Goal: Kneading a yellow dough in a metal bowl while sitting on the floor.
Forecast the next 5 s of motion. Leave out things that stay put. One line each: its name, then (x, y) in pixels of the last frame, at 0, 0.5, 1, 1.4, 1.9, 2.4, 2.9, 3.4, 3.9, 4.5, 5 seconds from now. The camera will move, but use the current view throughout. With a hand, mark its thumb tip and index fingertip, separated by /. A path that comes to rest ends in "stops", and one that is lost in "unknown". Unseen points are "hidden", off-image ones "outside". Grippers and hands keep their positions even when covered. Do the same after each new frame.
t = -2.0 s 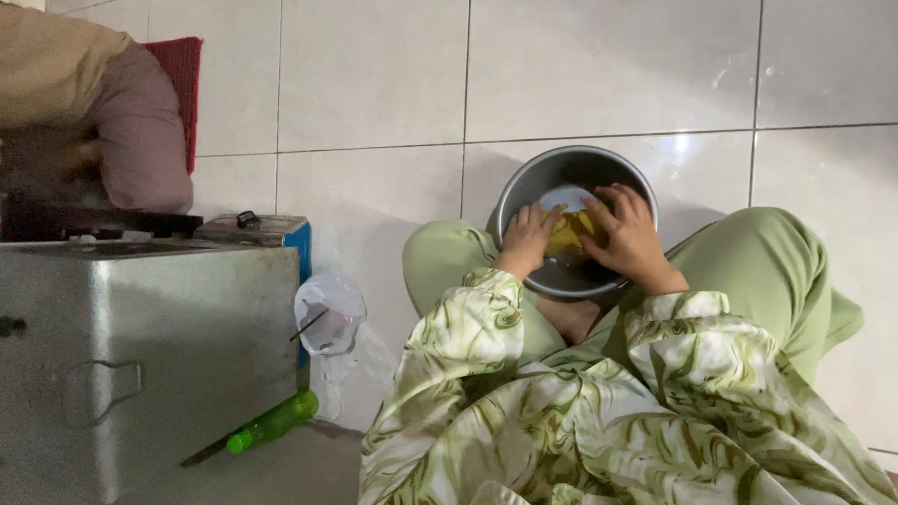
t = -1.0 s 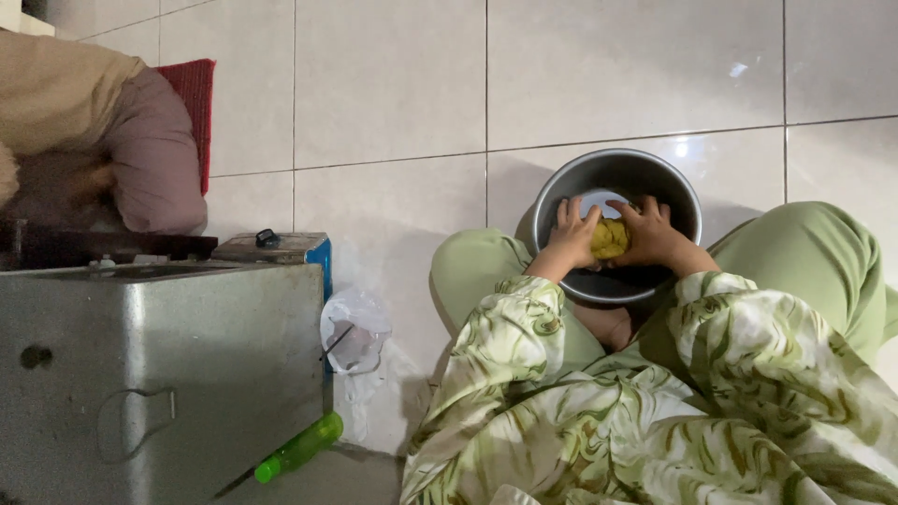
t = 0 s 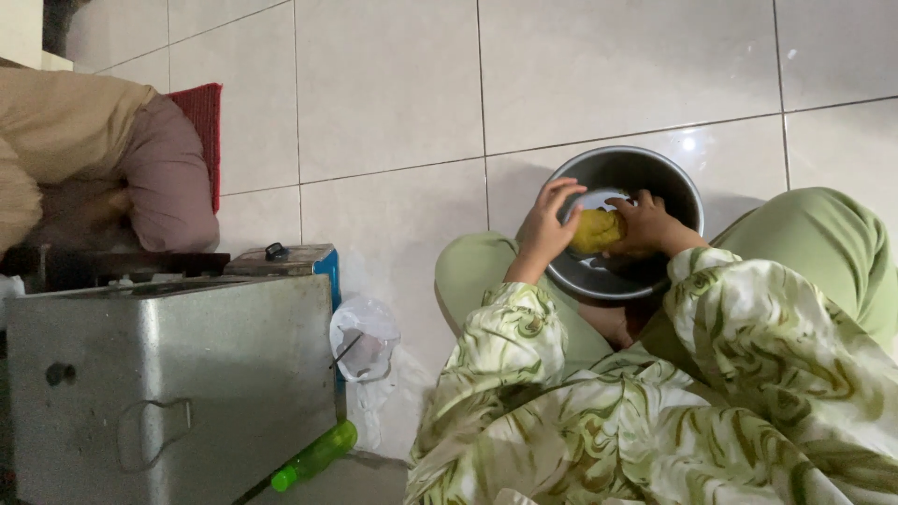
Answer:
yellow dough: (599, 230) (597, 231) (606, 206) (604, 220) (604, 204) (597, 237) (596, 206) (593, 238) (615, 210) (623, 234) (619, 231)
left hand: (578, 208)/(586, 190) (559, 186)/(557, 167) (564, 191)/(560, 171) stops
right hand: (605, 256)/(609, 202) (607, 258)/(623, 212) (621, 235)/(620, 186) (614, 252)/(611, 198) (613, 229)/(619, 185) (610, 262)/(593, 206) (610, 232)/(597, 181) (602, 264)/(586, 213) (608, 242)/(620, 174) (605, 274)/(629, 226) (607, 256)/(617, 223)

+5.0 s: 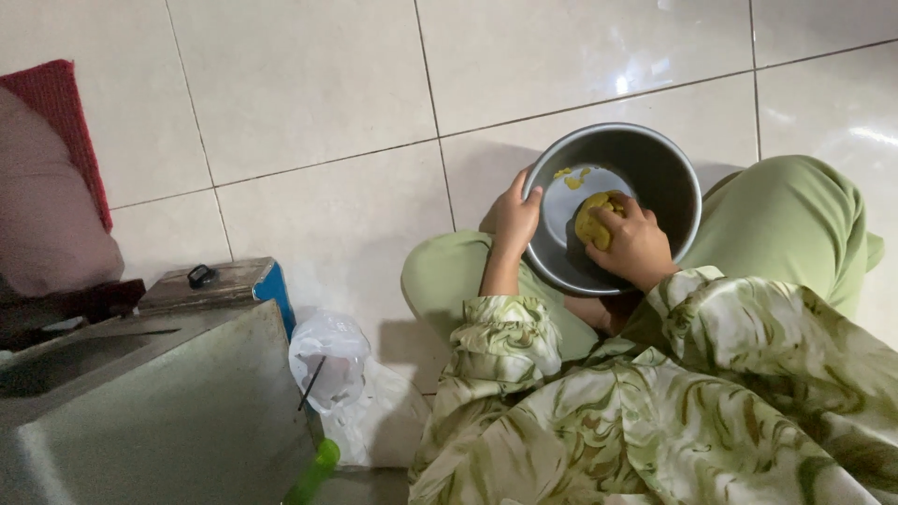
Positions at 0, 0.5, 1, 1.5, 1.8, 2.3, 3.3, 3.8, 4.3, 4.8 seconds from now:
yellow dough: (599, 222) (606, 226) (601, 228) (593, 214) (584, 220) (576, 224) (583, 231) (621, 237) (611, 229) (598, 185)
round metal bowl: (612, 209) (610, 212) (611, 214) (624, 211) (621, 211) (617, 207) (622, 215) (626, 220) (623, 216) (621, 205)
right hand: (590, 249)/(597, 214) (605, 229)/(607, 200) (598, 253)/(587, 208) (569, 245)/(554, 206) (582, 254)/(562, 212) (571, 248)/(569, 207) (591, 256)/(558, 233) (639, 254)/(587, 259) (602, 228)/(568, 220) (606, 207)/(586, 170)

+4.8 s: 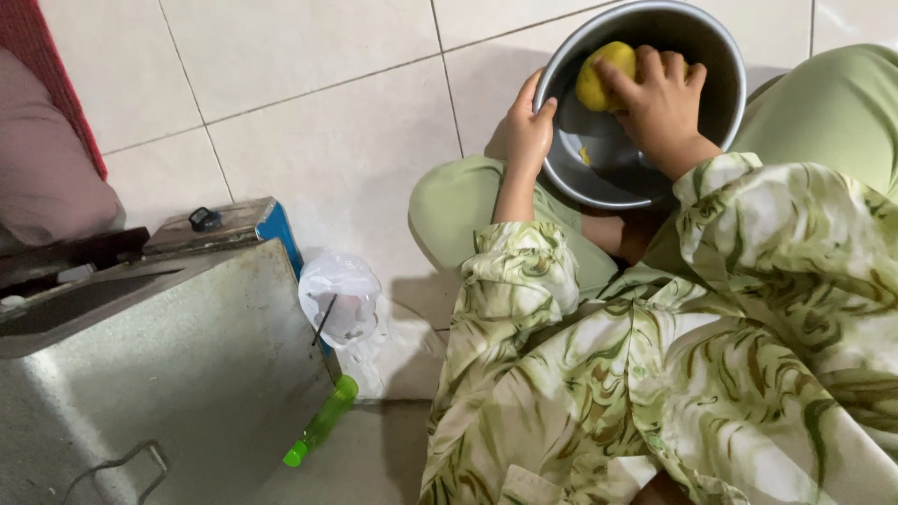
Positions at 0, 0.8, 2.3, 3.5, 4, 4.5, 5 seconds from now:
yellow dough: (615, 79) (599, 99) (621, 112) (603, 117) (616, 118) (606, 137) (614, 132)
round metal bowl: (640, 104) (638, 105) (618, 113) stops
left hand: (551, 106)/(544, 70) (549, 107)/(542, 72) (592, 156)/(591, 89) (574, 144)/(593, 93) (584, 155)/(592, 113) (585, 158)/(588, 118) (580, 154)/(595, 116)
right hand: (623, 106)/(601, 60) (591, 125)/(574, 76) (638, 154)/(629, 79) (627, 137)/(623, 86) (641, 161)/(635, 110) (625, 161)/(623, 104) (640, 150)/(632, 104)

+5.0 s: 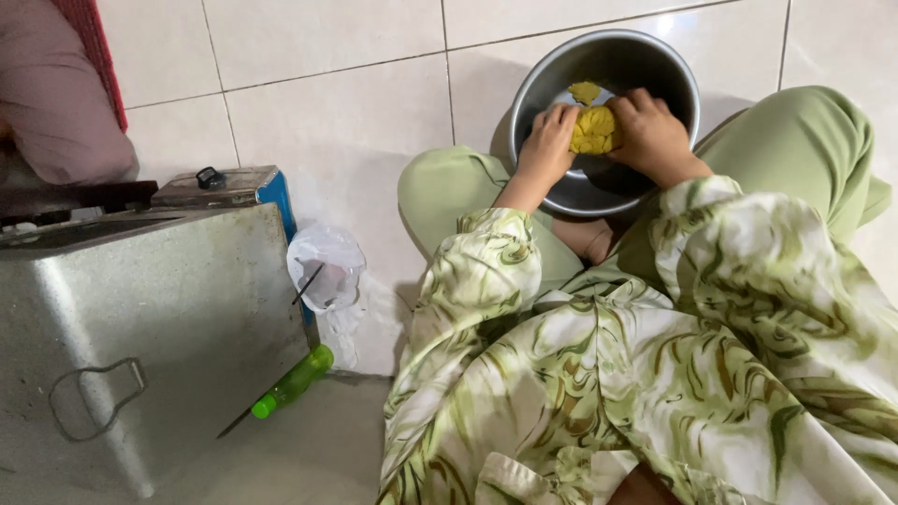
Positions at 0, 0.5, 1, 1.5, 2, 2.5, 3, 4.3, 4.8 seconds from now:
yellow dough: (593, 129) (588, 142) (590, 137) (594, 136) (601, 116) (594, 135) (594, 122) (587, 119) (574, 114)
left hand: (561, 149)/(577, 112) (573, 176)/(572, 123) (571, 160)/(572, 124) (531, 94)/(514, 64) (525, 88)/(526, 64) stops
right hand: (618, 150)/(611, 102) (603, 177)/(608, 108) (602, 172)/(612, 111) (563, 166)/(559, 105) (594, 132)/(626, 62) (598, 169)/(591, 127) (605, 131)/(604, 88) (601, 125)/(594, 87) (586, 136)/(573, 97)

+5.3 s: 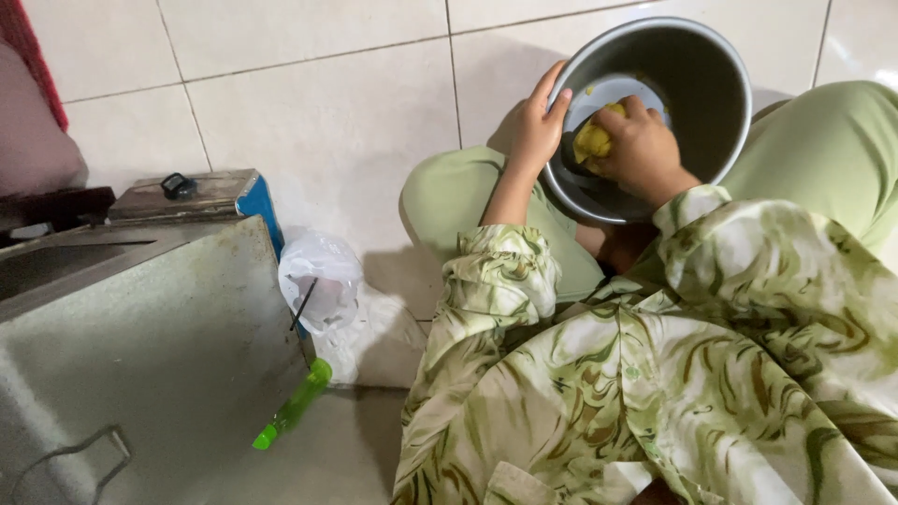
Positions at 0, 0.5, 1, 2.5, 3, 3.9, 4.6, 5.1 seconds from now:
yellow dough: (603, 136) (629, 116) (618, 128) (621, 151) (594, 115) (599, 126) (612, 151) (610, 152)
right hand: (609, 161)/(598, 117) (639, 160)/(665, 86) (611, 158)/(621, 91) (632, 185)/(608, 145) (594, 139)/(594, 84) (598, 153)/(587, 104) (635, 102)/(626, 76) (626, 118)/(619, 113)

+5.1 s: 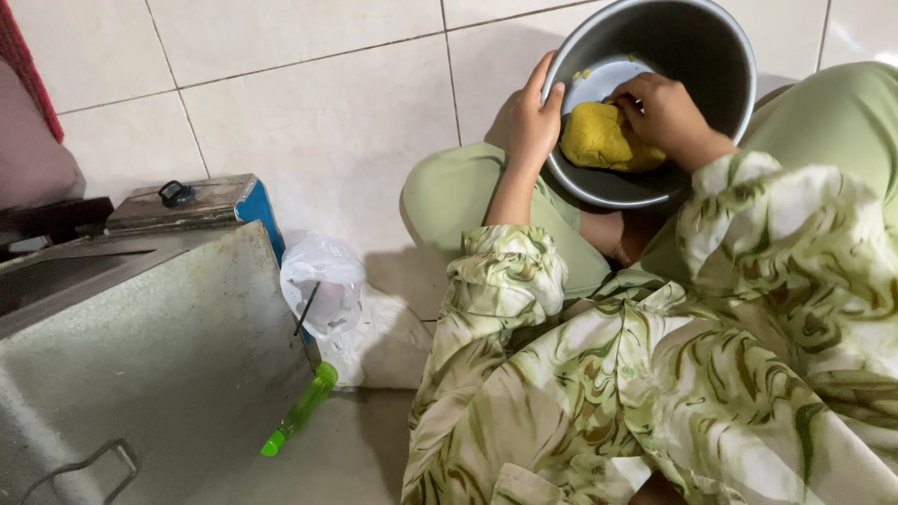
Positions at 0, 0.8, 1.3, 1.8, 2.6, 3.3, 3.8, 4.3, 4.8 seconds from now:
yellow dough: (610, 137) (599, 113) (598, 127) (612, 102) (627, 132) (631, 129) (630, 127) (602, 139) (642, 88)
right hand: (626, 103)/(619, 98) (629, 127)/(618, 82) (613, 161)/(611, 102) (603, 132)/(622, 46) (577, 173)/(582, 126) (574, 113)/(585, 121) (609, 168)/(585, 121) (589, 166)/(582, 112) (595, 149)/(596, 73)

